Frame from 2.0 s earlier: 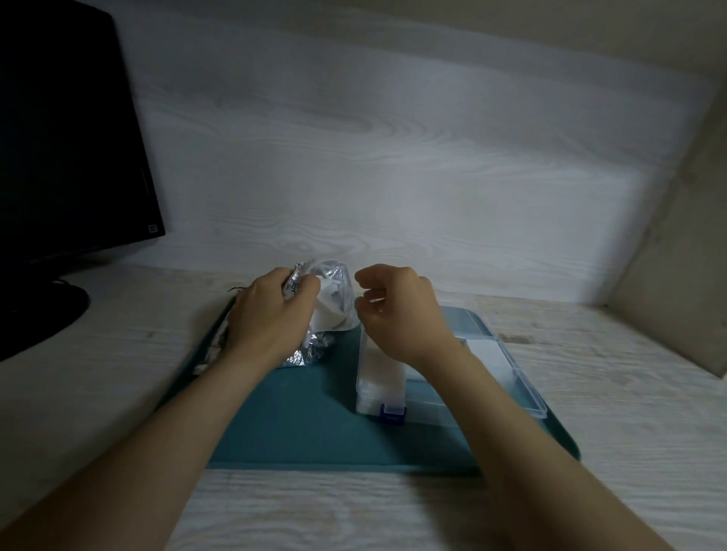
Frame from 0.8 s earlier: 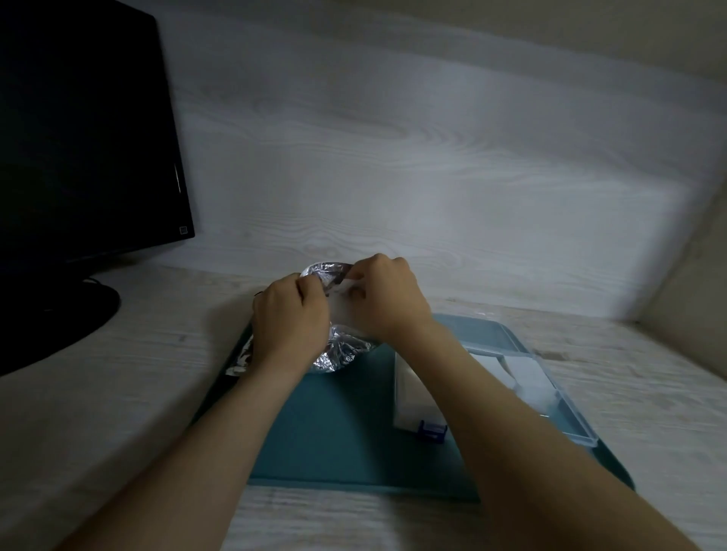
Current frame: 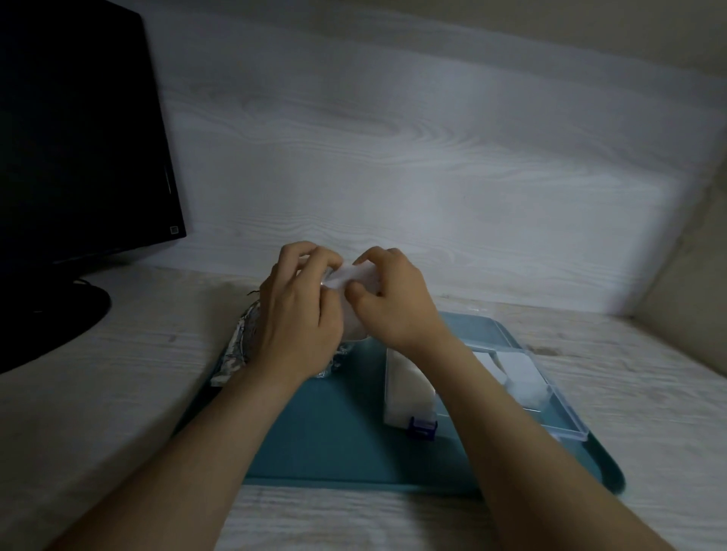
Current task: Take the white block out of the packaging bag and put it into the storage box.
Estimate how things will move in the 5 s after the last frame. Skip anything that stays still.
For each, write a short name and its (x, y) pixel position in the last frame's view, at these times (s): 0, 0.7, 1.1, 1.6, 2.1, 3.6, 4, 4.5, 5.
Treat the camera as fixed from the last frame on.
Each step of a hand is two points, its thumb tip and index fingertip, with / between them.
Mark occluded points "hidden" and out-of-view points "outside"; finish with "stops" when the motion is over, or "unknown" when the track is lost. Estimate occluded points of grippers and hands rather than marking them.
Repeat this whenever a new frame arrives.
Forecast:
silver foil packaging bag: (245, 336) (257, 330) (256, 330) (323, 329) stops
stack of white square pads: (352, 286) (369, 289) (400, 268) (425, 292) (421, 297) (410, 295) (411, 321) (410, 332) (408, 322)
left hand: (323, 287)/(338, 270) (345, 312)/(347, 276) (323, 322)/(338, 284) (377, 318)/(376, 280) (405, 290)/(417, 285) (417, 305)/(426, 286) (414, 329)/(425, 317) (412, 341)/(426, 326) (405, 335)/(427, 313)
right hand: (351, 283)/(352, 275) (365, 307)/(360, 284) (400, 280)/(400, 252) (424, 300)/(432, 286) (438, 305)/(429, 292) (442, 304)/(446, 300) (437, 297)/(427, 278) (479, 274)/(476, 267) (430, 315)/(436, 308)

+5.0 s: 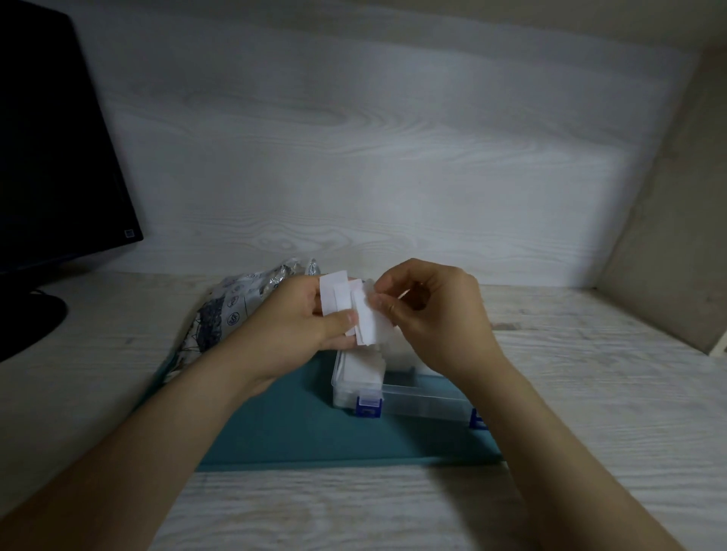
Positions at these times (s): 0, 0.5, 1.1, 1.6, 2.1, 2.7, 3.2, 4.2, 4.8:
stack of white square pads: (353, 307) (340, 284) (343, 280) (354, 286) (352, 287) (358, 287) (354, 286) (363, 288) (337, 279)
left hand: (352, 319)/(370, 296) (354, 298)/(362, 279) (354, 289)/(358, 272) (345, 291)/(351, 273) (347, 290)/(360, 269) (355, 305)/(370, 274) (359, 302)/(379, 282) (359, 289)/(384, 286) (329, 277)/(346, 267)
right hand: (374, 298)/(378, 291) (363, 307)/(369, 290) (374, 299)/(367, 284) (402, 277)/(386, 274) (388, 284)/(386, 263) (382, 283)/(386, 275) (370, 289)/(371, 281) (368, 288)/(381, 284) (399, 272)/(402, 265)

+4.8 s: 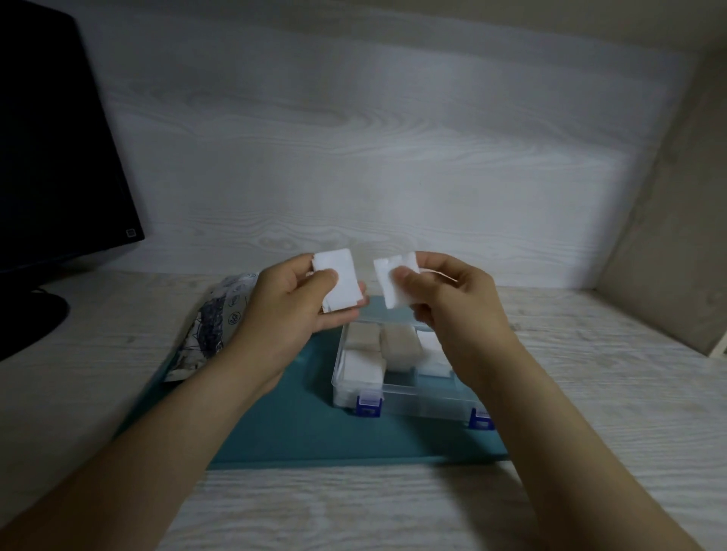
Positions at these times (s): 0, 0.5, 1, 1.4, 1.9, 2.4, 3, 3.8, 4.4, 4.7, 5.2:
silver foil packaging bag: (220, 318) (220, 318) (220, 318) (220, 318) (220, 318) (220, 318) (220, 318) (220, 318) (254, 309) (254, 318) (262, 313)
stack of white square pads: (337, 279) (366, 306) (368, 309) (367, 313) (373, 317) (362, 314) (373, 319) hidden hidden hidden hidden
thin white square pad: (396, 279) (436, 313) (436, 350) (435, 356) hidden hidden hidden hidden hidden hidden hidden
left hand: (330, 277)/(347, 267) (391, 335)/(374, 288) (388, 345)/(375, 288) (367, 321)/(376, 288) (375, 322)/(371, 279) (365, 327)/(352, 262) (337, 328)/(351, 322) (314, 289)/(318, 270) (271, 275)/(256, 274) (258, 271)/(260, 278) (261, 270)/(262, 281)
right hand: (400, 273)/(403, 265) (438, 308)/(441, 279) (428, 330)/(430, 318) (422, 327)/(424, 324) (366, 353)/(358, 299) (382, 298)/(369, 266) (390, 304)/(385, 300) (364, 319)/(382, 350) (303, 299)/(314, 270) (309, 292)/(292, 286) (305, 299)/(297, 286)

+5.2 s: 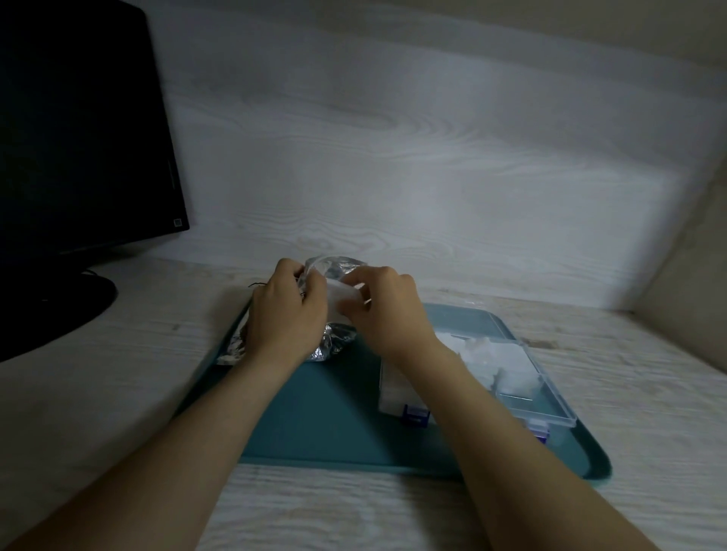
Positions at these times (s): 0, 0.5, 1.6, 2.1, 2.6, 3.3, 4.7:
stack of white square pads: (341, 300) (374, 269) (413, 303) (402, 280) (405, 278) (407, 278) (417, 283)
left hand: (309, 269)/(307, 280) (334, 271)/(308, 266) (403, 295)/(406, 285) (384, 276)/(386, 275) (394, 278)/(398, 271) (389, 275)/(399, 277) (399, 272)/(426, 282)
right hand: (348, 300)/(340, 287) (381, 269)/(384, 261) (419, 306)/(441, 290) (423, 299)/(420, 312) (425, 297)/(427, 305) (421, 297)/(428, 318) (425, 290)/(447, 287)

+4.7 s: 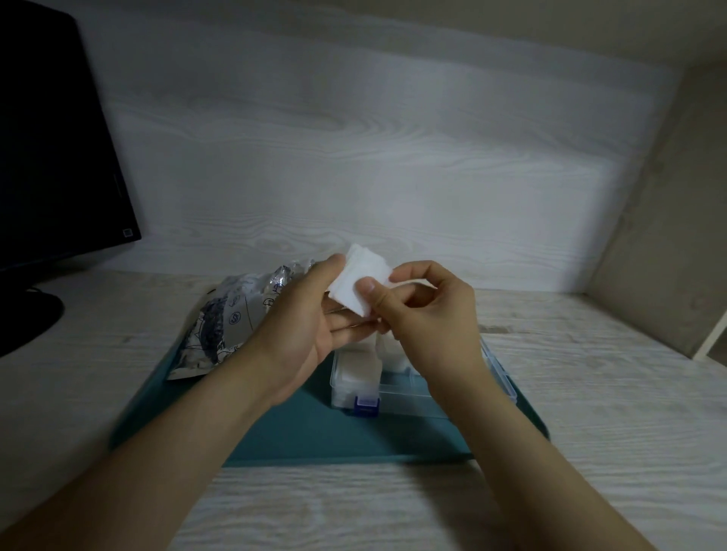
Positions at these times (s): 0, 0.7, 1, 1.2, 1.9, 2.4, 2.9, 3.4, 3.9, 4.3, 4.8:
silver foil packaging bag: (233, 318) (233, 318) (233, 318) (233, 318) (233, 318) (233, 318) (233, 318) (233, 318) (233, 318) (261, 310) (244, 309)
stack of white square pads: (360, 278) (360, 288) (356, 300) (358, 295) (458, 305) (460, 342) (458, 358) hidden hidden hidden hidden
left hand: (342, 268)/(371, 277) (348, 276)/(381, 285) (356, 277)/(385, 298) (351, 309)/(382, 296) (415, 363)/(413, 355) (470, 399)/(449, 344) (464, 393)/(446, 349) (462, 389)/(444, 344) (332, 301)/(289, 261) (287, 292)/(279, 275) (254, 288)/(268, 278)
right hand: (367, 284)/(391, 281) (355, 320)/(369, 308) (358, 334)/(366, 313) (366, 303)/(378, 265) (470, 299)/(453, 284) (477, 334)/(449, 318) (452, 325)/(454, 320) (469, 326)/(483, 351) (433, 329)/(418, 332) (347, 294)/(336, 281) (306, 316)/(300, 281)

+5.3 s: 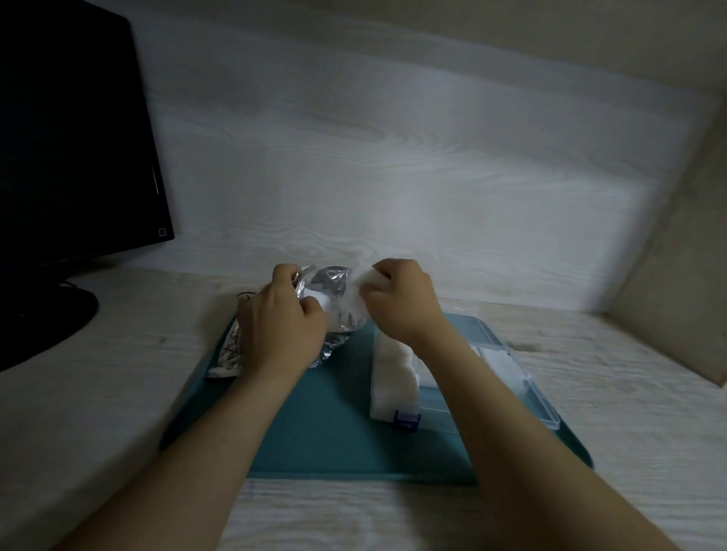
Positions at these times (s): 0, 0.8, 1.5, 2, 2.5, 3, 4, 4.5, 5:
stack of white square pads: (363, 290) (400, 295) (395, 328) (389, 325) (396, 317) (404, 306) (389, 317) (391, 327) (409, 313)
left hand: (302, 303)/(298, 277) (398, 300)/(400, 278) (388, 317)/(403, 304) (379, 317)/(395, 310) (379, 295)/(398, 294) (392, 294)/(410, 296) (379, 279)/(419, 304) (395, 328)/(426, 323) (400, 328)/(417, 289)
right hand: (379, 293)/(377, 301) (411, 299)/(416, 267) (393, 353)/(397, 314) (413, 319)/(403, 309) (416, 319)/(417, 299) (423, 303)/(429, 286) (379, 349)/(403, 313) (383, 355)/(403, 323) (420, 306)/(411, 287)

